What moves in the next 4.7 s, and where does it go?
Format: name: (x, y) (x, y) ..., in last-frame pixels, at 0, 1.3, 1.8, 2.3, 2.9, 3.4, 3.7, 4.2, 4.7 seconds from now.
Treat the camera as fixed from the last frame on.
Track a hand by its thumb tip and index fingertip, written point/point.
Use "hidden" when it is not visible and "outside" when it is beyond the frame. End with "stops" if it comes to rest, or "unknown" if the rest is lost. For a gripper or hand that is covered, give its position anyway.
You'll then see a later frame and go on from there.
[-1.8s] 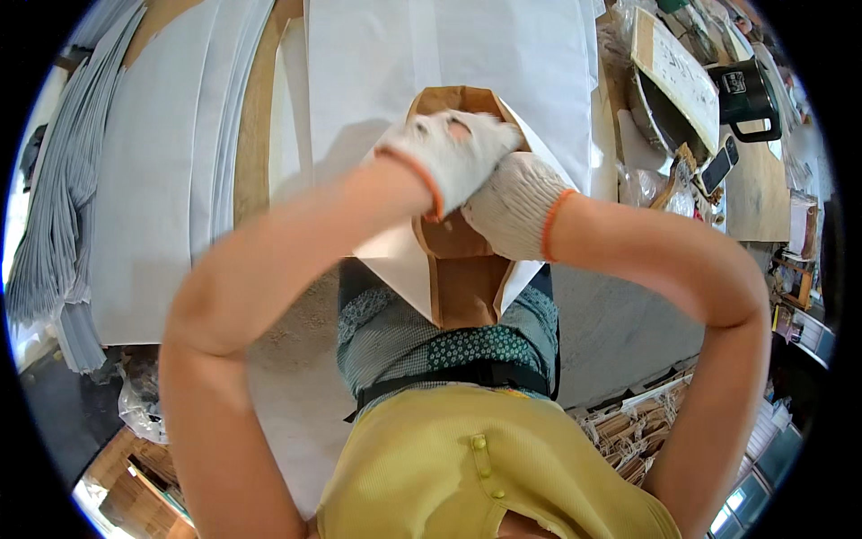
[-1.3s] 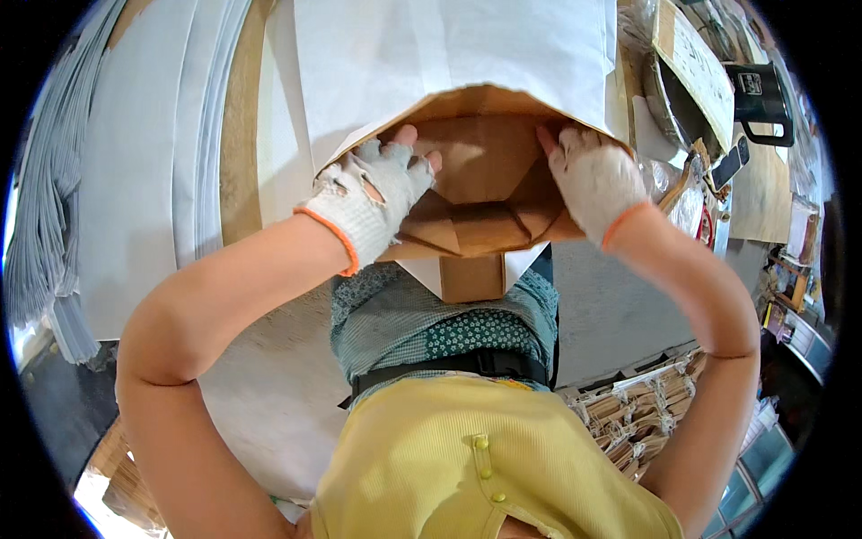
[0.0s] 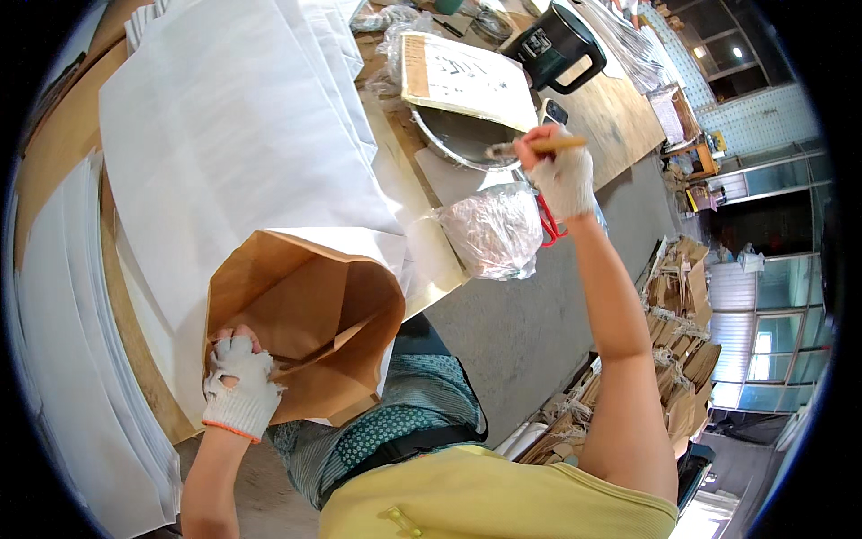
white paper bag with brown lining: (263, 202) (250, 256) (267, 255) (266, 249) (248, 260) (248, 245) (251, 251) (259, 251) (249, 242)
wooden-handled glue brush: (533, 147) (279, 341) (289, 362) (338, 302) (258, 254) (311, 300) (314, 282) (350, 278) (340, 385)
left hand: (274, 386)/(258, 378) (290, 373)/(239, 311) (278, 290)/(263, 285) (255, 296)/(246, 292) (278, 333)/(219, 306) (274, 345)/(217, 319) (286, 371)/(285, 350) (293, 382)/(286, 357) (264, 304)/(252, 297)
right hand: (519, 149)/(525, 145) (315, 314)/(301, 308) (299, 342)/(299, 335) (376, 253)/(373, 257) (305, 224)/(287, 218) (347, 265)/(322, 274) (338, 239)/(311, 252) (371, 224)/(349, 241) (391, 383)/(376, 389)

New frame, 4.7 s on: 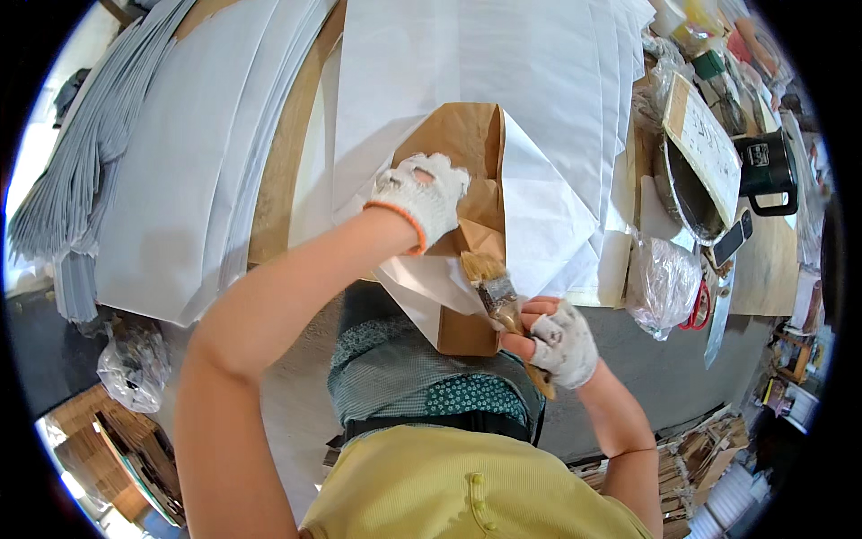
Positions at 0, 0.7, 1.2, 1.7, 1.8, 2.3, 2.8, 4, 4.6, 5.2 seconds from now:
white paper bag with brown lining: (471, 141) (476, 145) (461, 142) (463, 139) (461, 140) (484, 131) (490, 151) (470, 142) (474, 147) (467, 159)
wooden-handled glue brush: (506, 315) (538, 238) (509, 190) (519, 172) (512, 174) (460, 255) (534, 273) (476, 179) (678, 259) (675, 261)
left hand: (448, 203)/(439, 189) (461, 194)/(444, 183) (419, 191)/(401, 143) (483, 244)/(440, 177) (476, 239)/(433, 174) (428, 175)/(433, 113) (429, 172)/(430, 134) (408, 229)/(403, 193) (402, 223)/(405, 178) (391, 194)/(387, 178)
right hand: (514, 346)/(507, 342) (525, 227)/(532, 225) (505, 220)/(503, 198) (550, 199)/(530, 166) (544, 207)/(527, 170) (475, 281)/(461, 259) (532, 313)/(527, 284) (483, 153)/(483, 172) (682, 263)/(693, 238) (553, 188)/(550, 171)

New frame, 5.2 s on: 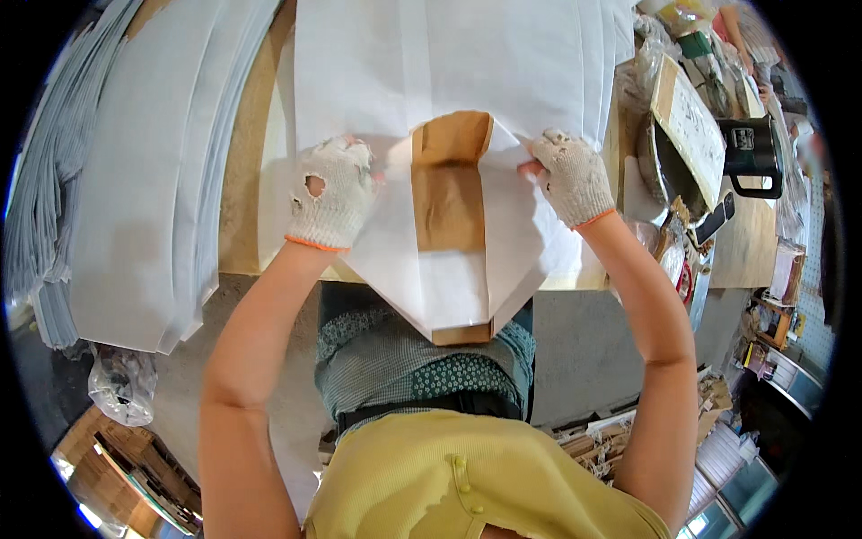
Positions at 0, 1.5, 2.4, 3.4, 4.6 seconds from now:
white paper bag with brown lining: (444, 141) (433, 160) (445, 141) (149, 152) (149, 152)
white paper bag with brown lining: hidden (461, 307) (461, 307) (479, 83) (459, 140)
left hand: (366, 184)/(361, 168) (402, 207)/(392, 190) (391, 261)/(387, 208) (98, 347)/(90, 344) (402, 258)/(417, 204)
right hand: (537, 171)/(534, 153) (491, 201)/(506, 196) (524, 229)/(537, 189) (603, 207)/(597, 208) (532, 247)/(518, 205)

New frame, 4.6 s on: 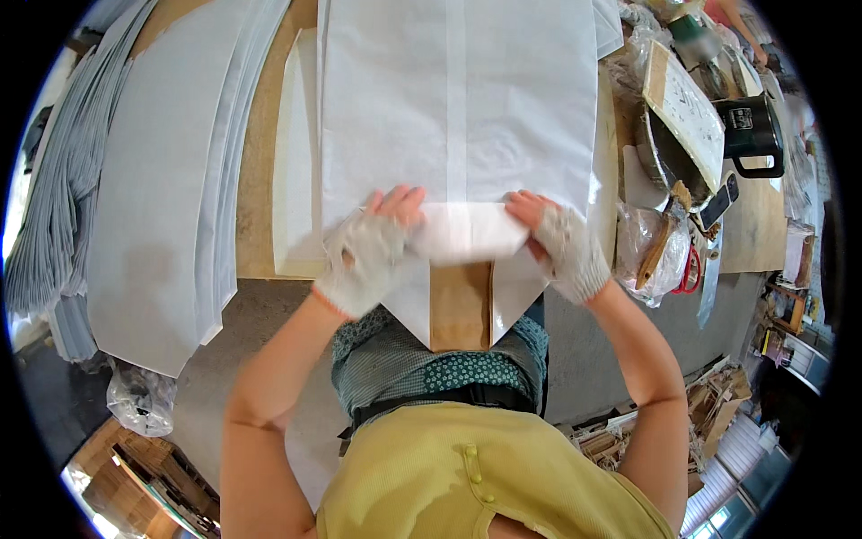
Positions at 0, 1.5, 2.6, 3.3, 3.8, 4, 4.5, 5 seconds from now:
white paper bag with brown lining: (458, 141) (450, 144) (464, 146) (464, 141) (459, 154) (454, 171) (460, 178) (458, 132)
left hand: (409, 257)/(420, 205) (426, 172)/(429, 150) (465, 178)/(445, 179) (479, 170)/(462, 159) (414, 251)/(409, 228) (366, 265)/(389, 230) (386, 254)/(393, 229) (391, 265)/(396, 211)
right hand: (536, 241)/(519, 200) (441, 232)/(447, 213) (523, 200)/(525, 174) (520, 227)/(522, 219) (524, 260)/(520, 251) (547, 246)/(547, 225) (550, 243)/(552, 227) (601, 257)/(592, 228)

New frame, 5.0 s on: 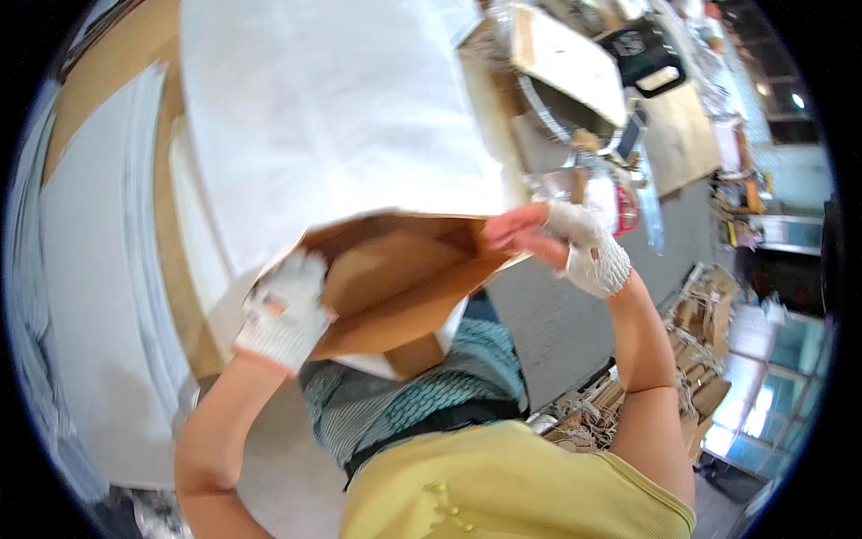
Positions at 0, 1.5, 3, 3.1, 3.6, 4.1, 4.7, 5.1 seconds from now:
white paper bag with brown lining: (350, 168) (348, 173) (347, 192) (346, 195) (347, 195) (353, 196) (339, 181) (344, 181)
wooden-handled glue brush: (580, 168) (496, 204) (430, 149) (413, 167) (407, 190) (416, 226) (449, 191) (465, 308)
left hand: (326, 318)/(313, 266) (349, 322)/(318, 255) (362, 215)/(368, 177) (317, 242)/(287, 201) (351, 261)/(299, 226) (333, 328)/(331, 324) (328, 288)/(325, 277) (329, 236)/(314, 227)
right hand: (519, 242)/(499, 218) (507, 185)/(486, 189) (457, 146)/(436, 133) (434, 155)/(415, 146) (442, 180)/(410, 170) (439, 195)/(404, 208) (446, 215)/(441, 198) (470, 326)/(449, 325)

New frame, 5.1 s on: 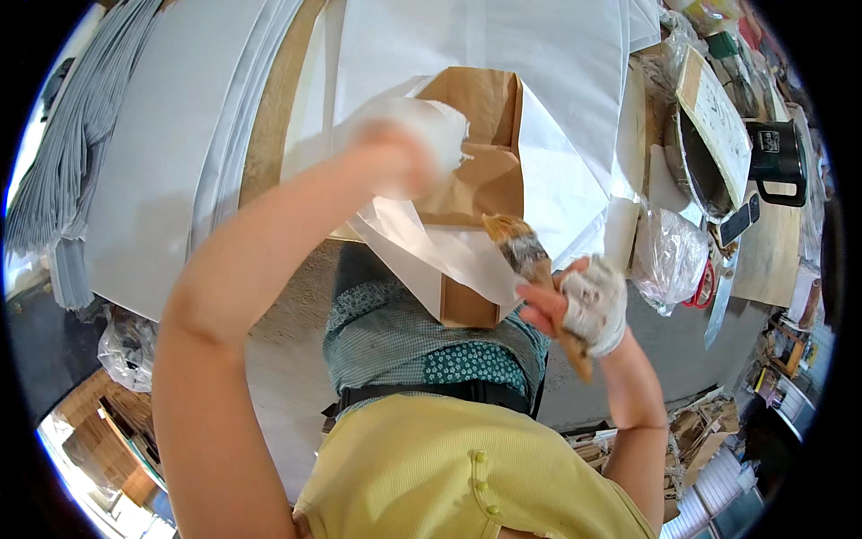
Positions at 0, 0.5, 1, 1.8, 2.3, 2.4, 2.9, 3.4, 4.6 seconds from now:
wooden-handled glue brush: (539, 286) (537, 223) (517, 181) (539, 138) (481, 260) (494, 272) (521, 274) (557, 165) (685, 235)
left hand: (436, 158)/(425, 143) (430, 169)/(425, 155) (448, 131)/(444, 93) (450, 168)/(417, 96) (438, 123)/(447, 74) (430, 121)/(438, 75) (421, 118)/(427, 82) (411, 185)/(417, 144) (407, 154)/(402, 106)
right hand: (537, 304)/(524, 291) (529, 224)/(535, 209) (513, 201)/(514, 177) (574, 157)/(550, 134) (497, 286)/(470, 265) (508, 302)/(490, 283) (520, 289)/(511, 264) (559, 155)/(555, 169) (611, 184)/(606, 154)

